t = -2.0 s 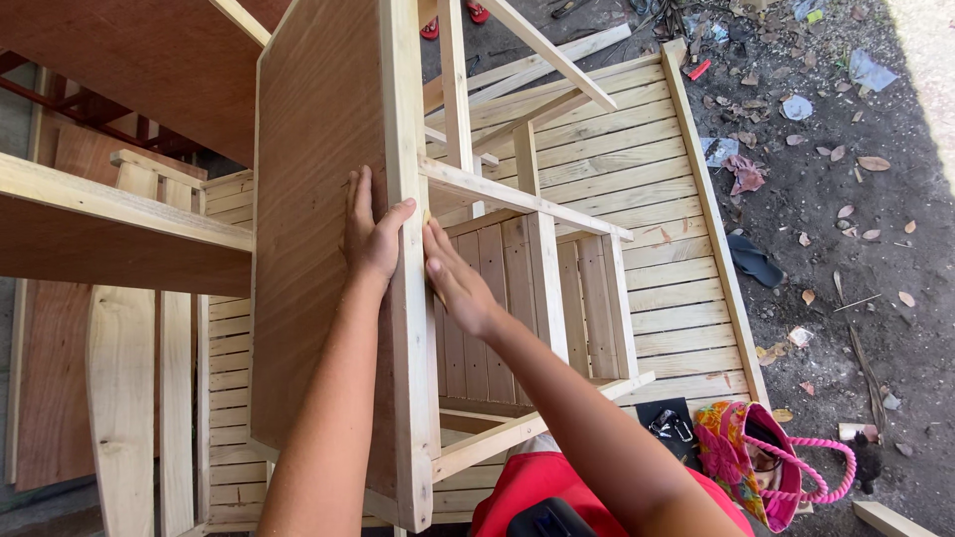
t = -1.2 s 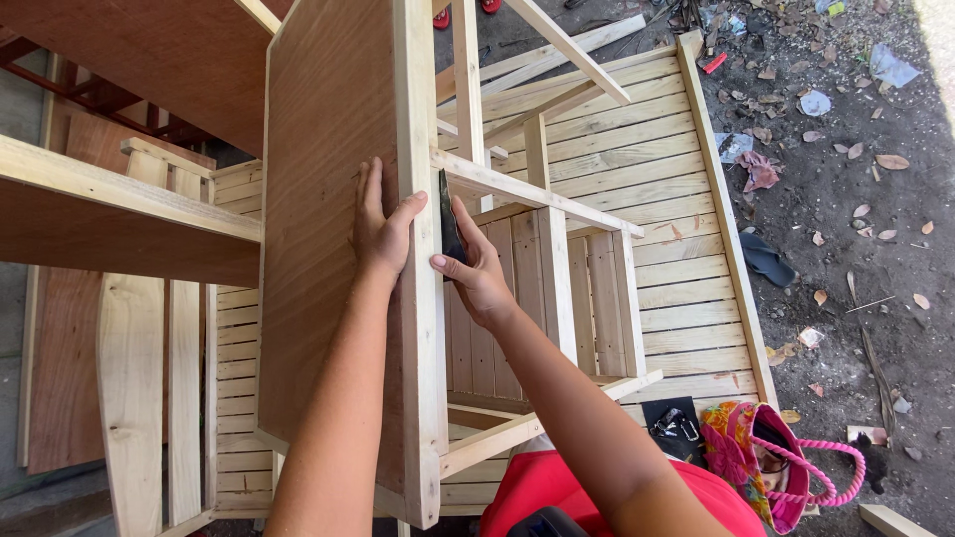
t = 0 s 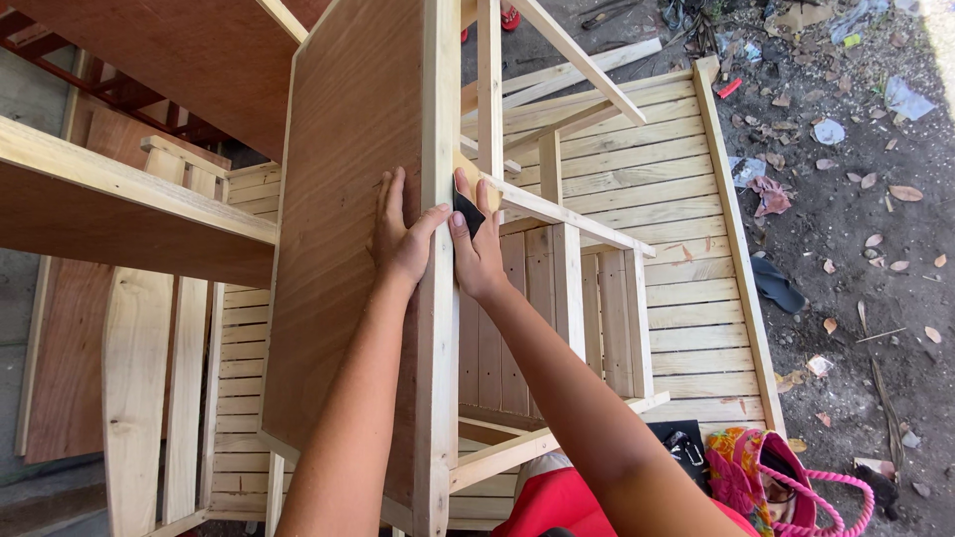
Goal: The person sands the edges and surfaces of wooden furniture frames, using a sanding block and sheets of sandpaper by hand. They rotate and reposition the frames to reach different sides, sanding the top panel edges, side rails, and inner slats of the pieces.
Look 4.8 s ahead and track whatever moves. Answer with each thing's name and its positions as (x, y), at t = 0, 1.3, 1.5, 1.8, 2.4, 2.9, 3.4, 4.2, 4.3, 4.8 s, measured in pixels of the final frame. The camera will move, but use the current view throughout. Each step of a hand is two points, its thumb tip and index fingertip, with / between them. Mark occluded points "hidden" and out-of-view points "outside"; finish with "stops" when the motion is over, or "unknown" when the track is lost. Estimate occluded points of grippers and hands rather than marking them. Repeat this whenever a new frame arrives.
black sandpaper sheet with tan backing: (472, 198) (471, 363) (475, 347) (474, 288) (474, 363) (481, 224) (503, 345) (531, 392) (538, 380) (556, 202)
left hand: (443, 207)/(396, 167) (434, 336)/(412, 294) (411, 347)/(409, 306) (405, 338)/(409, 301) (424, 336)/(409, 295) (436, 342)/(411, 298) (427, 330)/(412, 289) (433, 326)/(412, 285) (436, 321)/(412, 280) (461, 201)/(397, 168)
right hand: (453, 218)/(456, 180) (464, 404)/(453, 353) (461, 377)/(459, 330) (462, 317)/(455, 278) (467, 369)/(465, 324) (466, 208)/(470, 178) (519, 386)/(500, 350) (553, 419)/(531, 382) (569, 402)/(545, 368) (556, 215)/(546, 221)

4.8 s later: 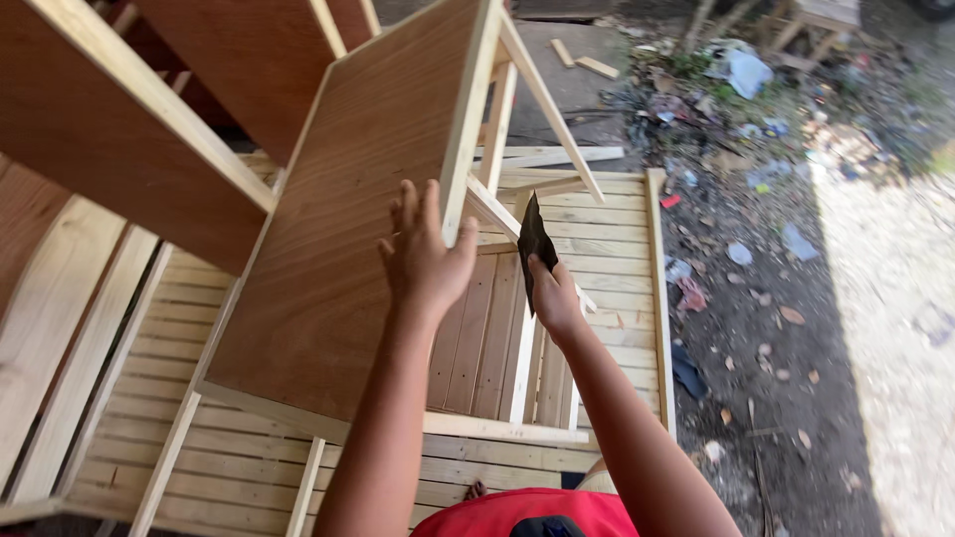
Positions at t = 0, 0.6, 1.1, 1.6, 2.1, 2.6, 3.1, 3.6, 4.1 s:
black sandpaper sheet with tan backing: (534, 248) (523, 157) (443, 198) (488, 217) (496, 257) (400, 223) (421, 264) (427, 280) (399, 283)
left hand: (472, 219)/(425, 183) (404, 253)/(355, 210) (399, 249)/(351, 210) (407, 194)/(357, 190) (471, 238)/(466, 247) (408, 221)/(383, 235) (420, 256)/(396, 260) (430, 274)/(420, 278) (420, 278)/(421, 280)
right hand: (532, 257)/(522, 262) (529, 153)/(522, 156) (447, 200)/(436, 189) (496, 217)/(482, 224) (469, 243)/(467, 244) (435, 240)/(403, 235) (421, 254)/(407, 249) stops

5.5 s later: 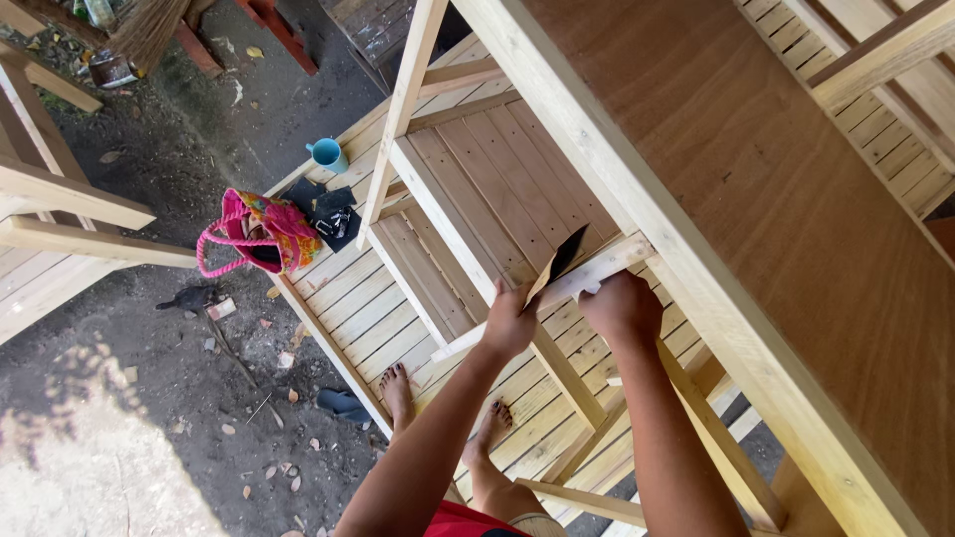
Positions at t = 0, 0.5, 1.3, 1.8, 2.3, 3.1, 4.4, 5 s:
black sandpaper sheet with tan backing: (557, 264) (572, 250) (593, 253) (584, 259) (574, 278) (570, 302) (534, 284) (416, 271)
left hand: (538, 297)/(537, 297) (551, 290)/(554, 292) (582, 278)/(612, 224) (595, 262)/(600, 237) (594, 272)/(602, 253) (572, 302)/(591, 278) (519, 296)/(527, 292) (404, 223)/(412, 230)
right hand: (584, 294)/(598, 293) (581, 292)/(595, 287) (580, 293)/(595, 290) (577, 298)/(593, 284) (584, 310)/(593, 289) (586, 326)/(599, 310) (578, 305)/(601, 279) (448, 286)/(455, 254)

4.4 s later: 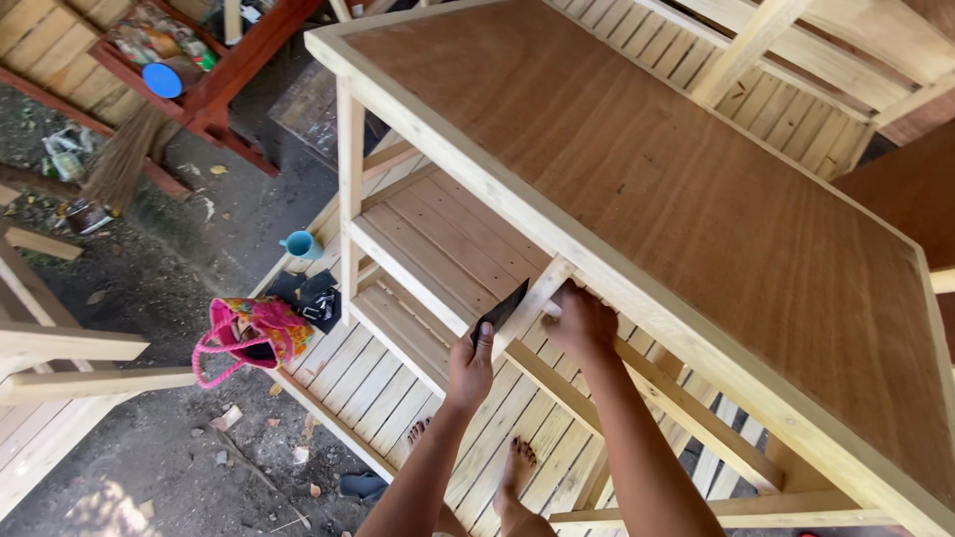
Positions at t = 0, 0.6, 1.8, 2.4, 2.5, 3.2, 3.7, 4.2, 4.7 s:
black sandpaper sheet with tan backing: (500, 313) (391, 328) (481, 235) (453, 183) (434, 211) (462, 206) (465, 207) (474, 198) (476, 194)
left hand: (488, 327)/(497, 322) (371, 288)/(380, 293) (405, 242)/(386, 200) (414, 271)/(424, 260) stops
right hand: (546, 322)/(561, 294) (422, 334)/(424, 305) (446, 213)/(446, 198) (450, 196)/(447, 167) (437, 233)/(430, 204) (455, 231)/(453, 192) (457, 226)/(454, 186) (464, 214)/(463, 175) (463, 208)/(462, 170)

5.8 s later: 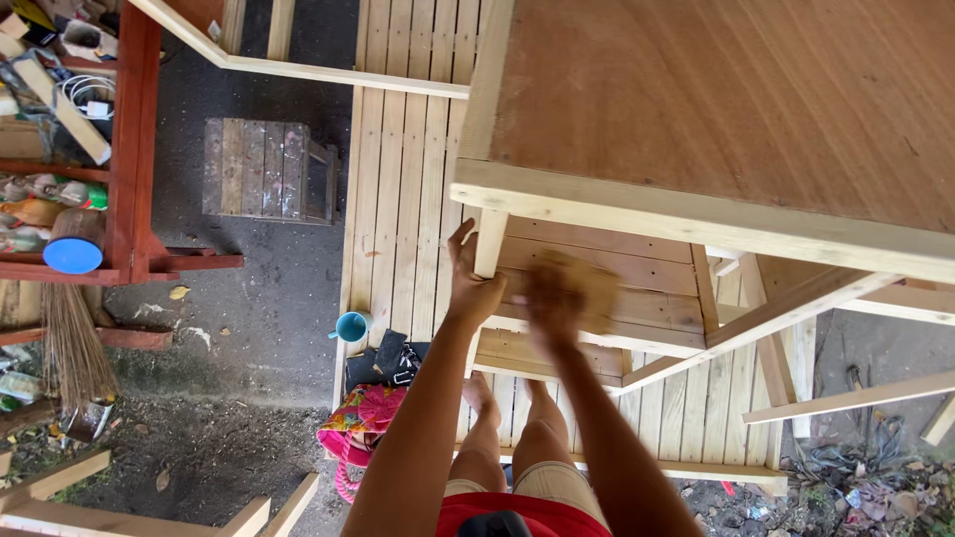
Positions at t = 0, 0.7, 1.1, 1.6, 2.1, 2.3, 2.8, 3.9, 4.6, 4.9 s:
black sandpaper sheet with tan backing: (576, 291) (654, 296) (615, 295) (598, 270) (577, 260) (563, 280) (513, 246) (595, 250) (549, 241) (583, 241)
left hand: (493, 271)/(502, 234) (490, 279)/(505, 242) (487, 276)/(502, 242) (483, 268)/(465, 253) (470, 271)/(463, 267) (470, 272)/(463, 267) (481, 258)/(469, 263) stops
right hand: (529, 290)/(535, 259) (622, 303)/(650, 271) (598, 308)/(604, 272) (576, 277)/(576, 257) (570, 274)/(561, 248) (566, 301)/(549, 273) (500, 262)/(490, 221) (584, 266)/(607, 232) (542, 262)/(540, 226) (564, 247)/(570, 219)

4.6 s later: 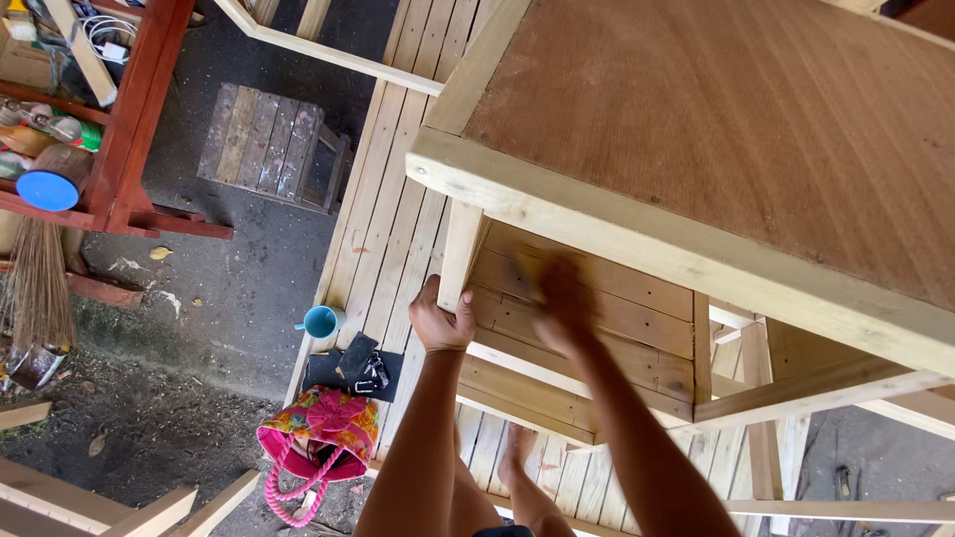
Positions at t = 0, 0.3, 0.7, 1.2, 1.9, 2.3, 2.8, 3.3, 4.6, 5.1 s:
black sandpaper sheet with tan backing: (548, 276) (583, 283) (501, 256) (499, 286) (605, 364) (561, 356) (537, 340) (513, 334) (510, 373) (518, 367)
left hand: (473, 285)/(455, 285) (473, 286)/(454, 288) (472, 288)/(456, 287) (469, 286)/(450, 286) (471, 284)/(449, 279) (474, 286)/(454, 278) (480, 281)/(454, 268) (484, 272)/(494, 261) (482, 281)/(488, 268) (480, 278)/(485, 264)
right hand: (536, 297)/(540, 259) (561, 286)/(574, 257) (489, 260)/(499, 224) (487, 307)/(484, 269) (592, 398)/(579, 360) (560, 398)/(544, 362) (545, 377)/(522, 346) (478, 355)/(480, 303) (490, 373)/(487, 341) (497, 376)/(502, 330)

